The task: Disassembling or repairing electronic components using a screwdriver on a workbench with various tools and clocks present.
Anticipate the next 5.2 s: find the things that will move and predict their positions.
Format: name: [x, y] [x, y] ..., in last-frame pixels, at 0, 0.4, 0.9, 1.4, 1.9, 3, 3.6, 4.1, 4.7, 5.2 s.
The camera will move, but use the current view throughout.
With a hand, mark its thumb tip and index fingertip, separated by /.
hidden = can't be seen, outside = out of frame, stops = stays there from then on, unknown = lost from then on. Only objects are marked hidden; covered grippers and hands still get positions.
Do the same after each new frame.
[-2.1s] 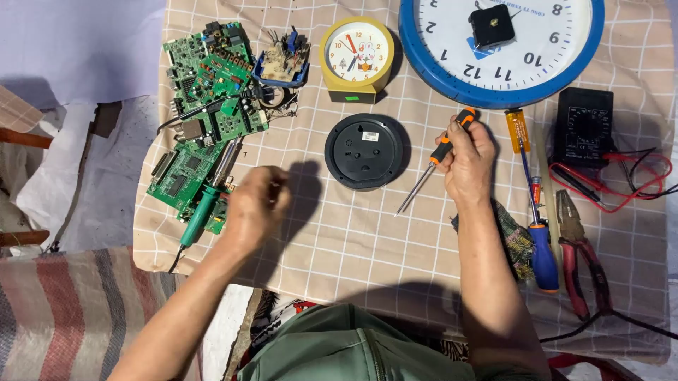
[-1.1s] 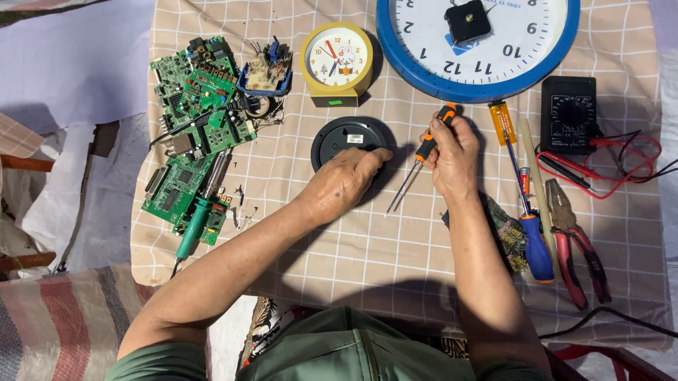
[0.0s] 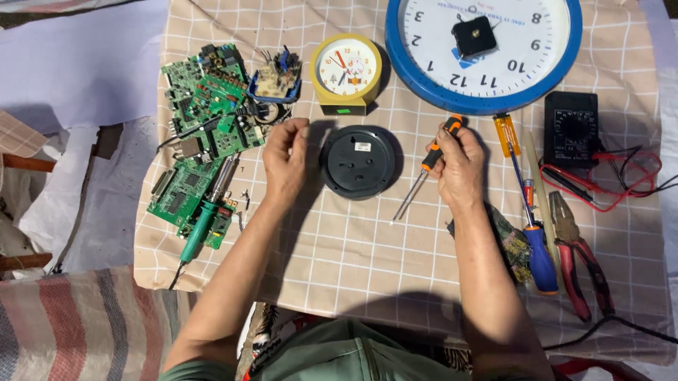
orange and black screwdriver: [430, 162] [429, 153] [413, 114] [344, 87] [362, 86] [349, 95] [327, 96] [322, 95] [317, 100] [319, 103]
left hand: [302, 130]/[304, 123] [304, 145]/[295, 128] [330, 155]/[313, 122] [330, 152]/[312, 118] [336, 153]/[321, 124] [332, 154]/[320, 124] [335, 155]/[322, 125] stops
right hand: [441, 131]/[443, 129] [440, 120]/[442, 121] [437, 81]/[443, 69] [344, 76]/[368, 37] [364, 71]/[391, 34] [347, 94]/[369, 57] [330, 107]/[340, 61] [321, 106]/[325, 69] [321, 110]/[324, 81] [319, 117]/[330, 86]

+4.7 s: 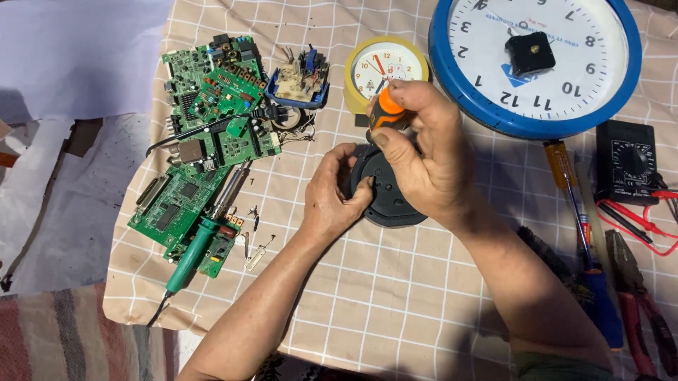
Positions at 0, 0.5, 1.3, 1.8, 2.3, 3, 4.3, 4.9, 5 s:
orange and black screwdriver: [380, 120] [381, 124] [389, 119] [392, 118] [394, 114] [364, 107] [500, 115] [535, 153] [525, 157]
right hand: [379, 132]/[398, 96] [374, 141]/[403, 104] [385, 127]/[410, 96] [385, 131]/[412, 88] [402, 120]/[432, 81] [366, 133]/[387, 70] [472, 136]/[488, 108] [505, 169]/[644, 87] [496, 169]/[624, 94]

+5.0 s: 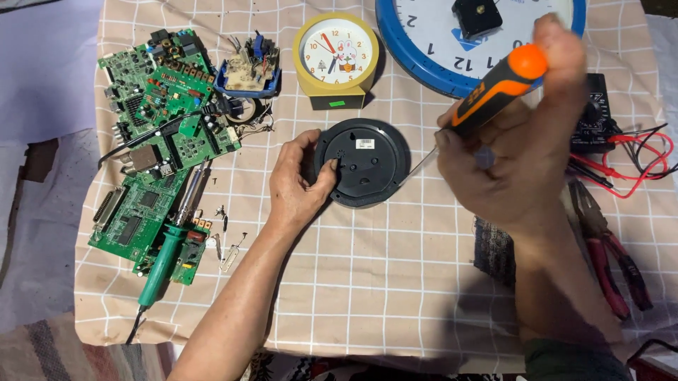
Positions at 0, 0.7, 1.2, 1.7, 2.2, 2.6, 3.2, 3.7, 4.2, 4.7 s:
orange and black screwdriver: [469, 114] [457, 118] [451, 122] [437, 140] [426, 146] [437, 154] [435, 151] [438, 152] [427, 151] [424, 159]
right hand: [446, 131]/[549, 35] [440, 131]/[517, 59] [431, 138]/[488, 75] [439, 141]/[467, 99] [446, 154]/[432, 115] [430, 158]/[445, 129] [442, 153]/[449, 121] [438, 171]/[479, 111] [443, 165]/[449, 120] [455, 171]/[426, 134]

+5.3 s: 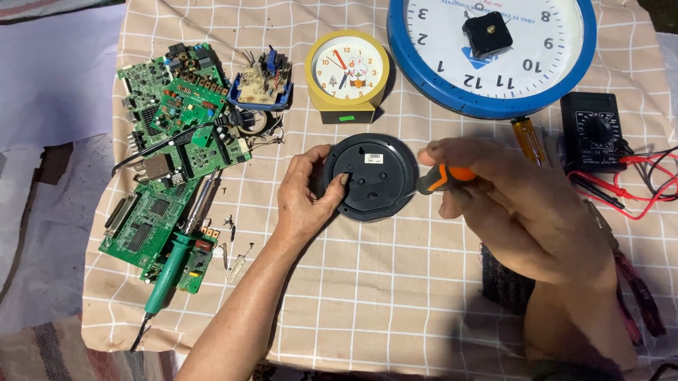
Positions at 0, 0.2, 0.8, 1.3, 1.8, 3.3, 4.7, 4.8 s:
right hand: [465, 194]/[436, 158] [440, 204]/[467, 151] [445, 209]/[465, 157] [444, 215]/[459, 158] [440, 211]/[447, 163] [445, 209]/[431, 170] [443, 196]/[439, 157] [433, 206]/[455, 178]

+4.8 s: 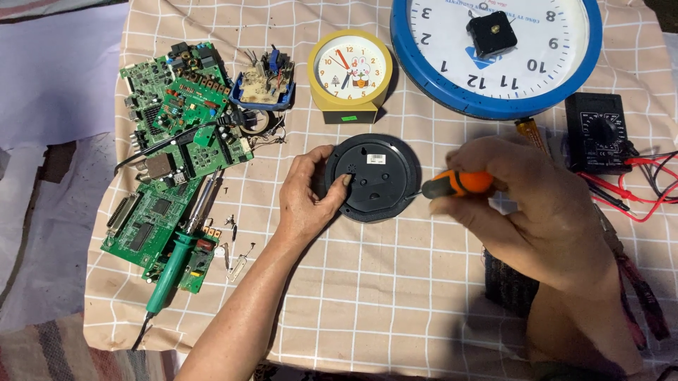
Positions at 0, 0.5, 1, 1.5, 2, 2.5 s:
orange and black screwdriver: [443, 186] [433, 177] [434, 187] [439, 185] [451, 174] [471, 134]
right hand: [435, 207]/[456, 179] [450, 186]/[444, 152] [446, 199]/[437, 165] [454, 195]/[448, 157] [453, 189]/[474, 145] [496, 143]/[543, 105]

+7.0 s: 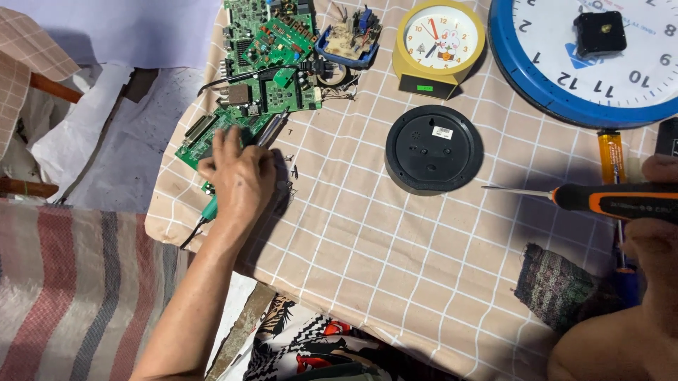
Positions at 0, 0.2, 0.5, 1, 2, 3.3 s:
orange and black screwdriver: hidden [592, 198] [586, 198] [580, 199] [592, 141] [530, 158]
left hand: [267, 161]/[265, 157] [257, 161]/[254, 150] [273, 159]/[270, 146] [276, 153]/[274, 142] [378, 112]/[380, 109] [422, 111]/[423, 106]

